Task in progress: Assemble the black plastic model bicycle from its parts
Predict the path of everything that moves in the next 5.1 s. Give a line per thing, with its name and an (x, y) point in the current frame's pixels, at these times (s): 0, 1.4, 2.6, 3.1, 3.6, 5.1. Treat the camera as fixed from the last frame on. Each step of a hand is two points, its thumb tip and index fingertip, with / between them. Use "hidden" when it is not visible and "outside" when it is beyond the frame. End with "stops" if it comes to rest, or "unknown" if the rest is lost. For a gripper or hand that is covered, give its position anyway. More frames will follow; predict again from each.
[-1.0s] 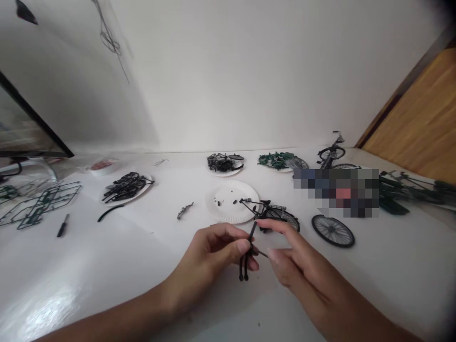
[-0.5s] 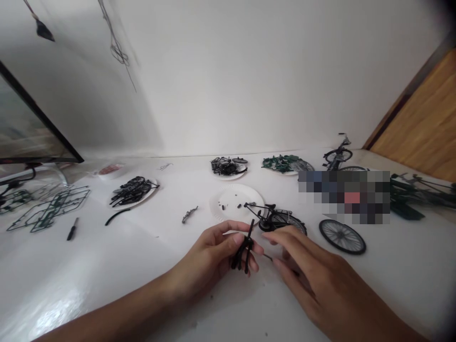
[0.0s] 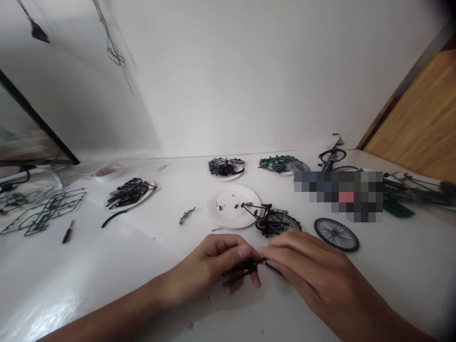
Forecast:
black model bicycle frame with rear wheel: (271, 219) (276, 224) (264, 252) outside outside outside
black front fork with mudguard: (244, 268) (220, 210) (225, 219) (258, 280) (260, 277) (260, 276)
left hand: (249, 242)/(260, 263) (218, 211)/(218, 213) (221, 223)/(221, 223) (259, 285)/(261, 279) (206, 209)/(213, 204) (187, 214)/(195, 214)
right hand: (279, 257)/(258, 256) (277, 229)/(278, 199) (265, 264)/(263, 216) (266, 269)/(256, 291) (255, 268)/(258, 288) (258, 269)/(248, 257)

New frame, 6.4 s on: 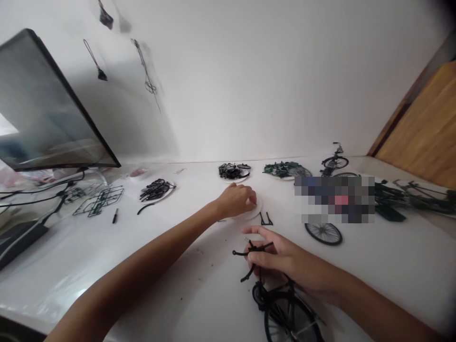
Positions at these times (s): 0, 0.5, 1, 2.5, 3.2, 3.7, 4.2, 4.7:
black model bicycle frame with rear wheel: (276, 297) (278, 301) (269, 293) (251, 272) (243, 262) (243, 267) stops
black front fork with mudguard: (250, 256) (250, 257) (246, 252) (238, 238) (234, 232) stops
left hand: (254, 205)/(254, 204) (254, 242)/(257, 242) (248, 234)/(255, 236) (246, 228)/(244, 229) (242, 222)/(241, 225) (242, 223)/(243, 226) (243, 222)/(244, 229) (243, 224)/(245, 230)
right hand: (248, 251)/(242, 233) (248, 256)/(244, 222) (246, 236)/(241, 243) (260, 220)/(257, 215) (263, 219)/(255, 208) (263, 224)/(256, 219) (264, 226)/(258, 225) (263, 229)/(256, 223)

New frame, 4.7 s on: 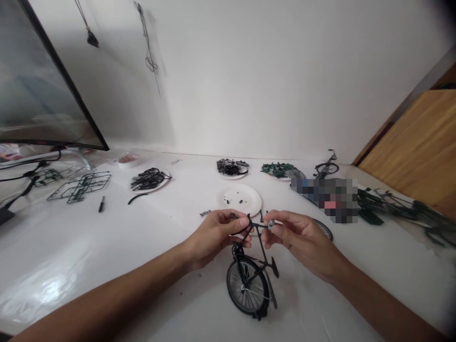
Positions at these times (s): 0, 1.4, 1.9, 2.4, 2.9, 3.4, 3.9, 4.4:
black model bicycle frame with rear wheel: (251, 262) (277, 268) (272, 272) (276, 270) (279, 283) (286, 295) (334, 319) (369, 287)
black front fork with mudguard: (242, 231) (249, 239) (249, 235) (250, 236) (254, 244) (256, 259) (297, 285) (348, 240)
small silver headlight piece: (271, 224) (263, 222) (263, 222) (263, 220) (269, 233) (271, 243) hidden hidden
left hand: (252, 220)/(252, 226) (257, 232)/(254, 245) (258, 232)/(256, 242) (252, 234)/(250, 235) (225, 211)/(222, 210) (211, 209)/(212, 209) (262, 221)/(269, 218) (324, 242)/(327, 241)
right hand: (270, 226)/(263, 220) (265, 223)/(258, 224) (261, 229)/(257, 229) (262, 225)/(262, 235) (255, 236)/(253, 240) (258, 253)/(258, 253) (305, 274)/(295, 270) (364, 243)/(349, 232)

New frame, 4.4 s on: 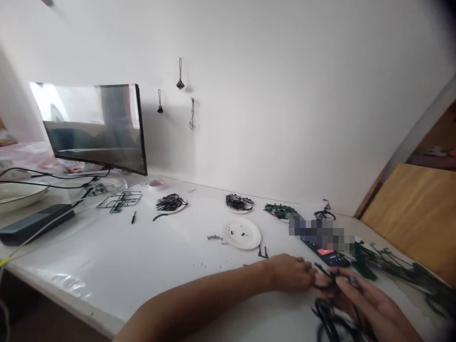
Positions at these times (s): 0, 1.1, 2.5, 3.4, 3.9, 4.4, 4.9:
black model bicycle frame with rear wheel: (342, 323) (254, 281) (254, 293) (257, 284) hidden hidden hidden
black front fork with mudguard: (326, 277) (245, 249) (247, 260) (252, 254) (260, 262) (257, 266) (255, 262)
black spoked front wheel: hidden (240, 239) (244, 252) (251, 247) (258, 269) (256, 273) (254, 271)
left hand: (314, 283)/(318, 284) (241, 231)/(240, 238) (246, 246)/(243, 249) (239, 238)/(245, 241) (246, 262)/(247, 247) (239, 251)/(244, 254) (240, 251)/(244, 254)
right hand: (333, 279)/(330, 273) (247, 243)/(247, 246) (247, 252)/(243, 256) (251, 249)/(252, 259) (279, 284)/(263, 258) (278, 280)/(260, 262) (273, 274)/(260, 259)

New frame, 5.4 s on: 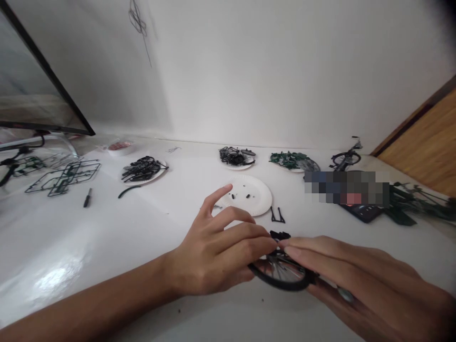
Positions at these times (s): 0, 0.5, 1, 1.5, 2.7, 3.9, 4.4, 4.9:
black model bicycle frame with rear wheel: hidden hidden hidden hidden hidden hidden (305, 300) (300, 311)
black front fork with mudguard: hidden hidden hidden hidden hidden hidden (286, 239) (269, 259)
black spoked front wheel: (280, 269) (278, 258) (276, 256) (275, 258) (277, 256) (284, 250) (279, 226) (260, 246)
left hand: (270, 260)/(273, 245) (257, 244)/(275, 238) (267, 260)/(274, 241) (265, 257)/(270, 245) (256, 252)/(270, 244) (218, 189)/(228, 189) (219, 198)/(223, 197) (222, 201)/(226, 198)
right hand: (312, 268)/(293, 255) (307, 260)/(288, 248) (303, 258)/(288, 250) (296, 257)/(282, 251) (291, 260)/(281, 250) (308, 256)/(299, 247) (288, 228)/(281, 243) (266, 244)/(264, 257)

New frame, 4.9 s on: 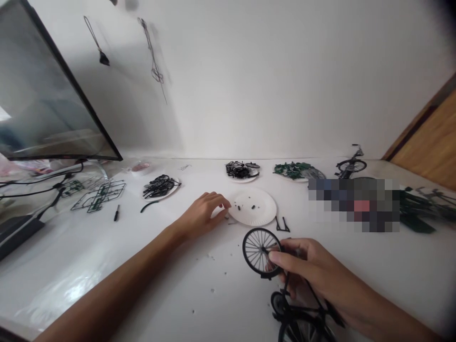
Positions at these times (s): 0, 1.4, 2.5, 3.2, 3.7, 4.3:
black model bicycle frame with rear wheel: (299, 312) (324, 327) (336, 321) (336, 319) (334, 324) (328, 321)
black front fork with mudguard: (271, 264) (291, 276) (292, 263) (295, 261) (293, 269) (289, 267)
black spoked front wheel: (262, 252) (282, 262) (282, 253) (286, 253) (285, 260) (280, 257)
silver model handlebar: hidden hidden (221, 213) (228, 222) (225, 221) (230, 217)
left hand: (227, 212)/(231, 210) (237, 228)/(239, 225) (217, 217)/(220, 215) (226, 224)/(230, 223) (227, 224)/(237, 221) (233, 219)/(239, 216)
right hand: (266, 249)/(267, 263) (289, 262)/(286, 267) (290, 258)/(291, 263) (294, 257)/(296, 263) (292, 263)/(305, 275) (288, 264)/(288, 258)

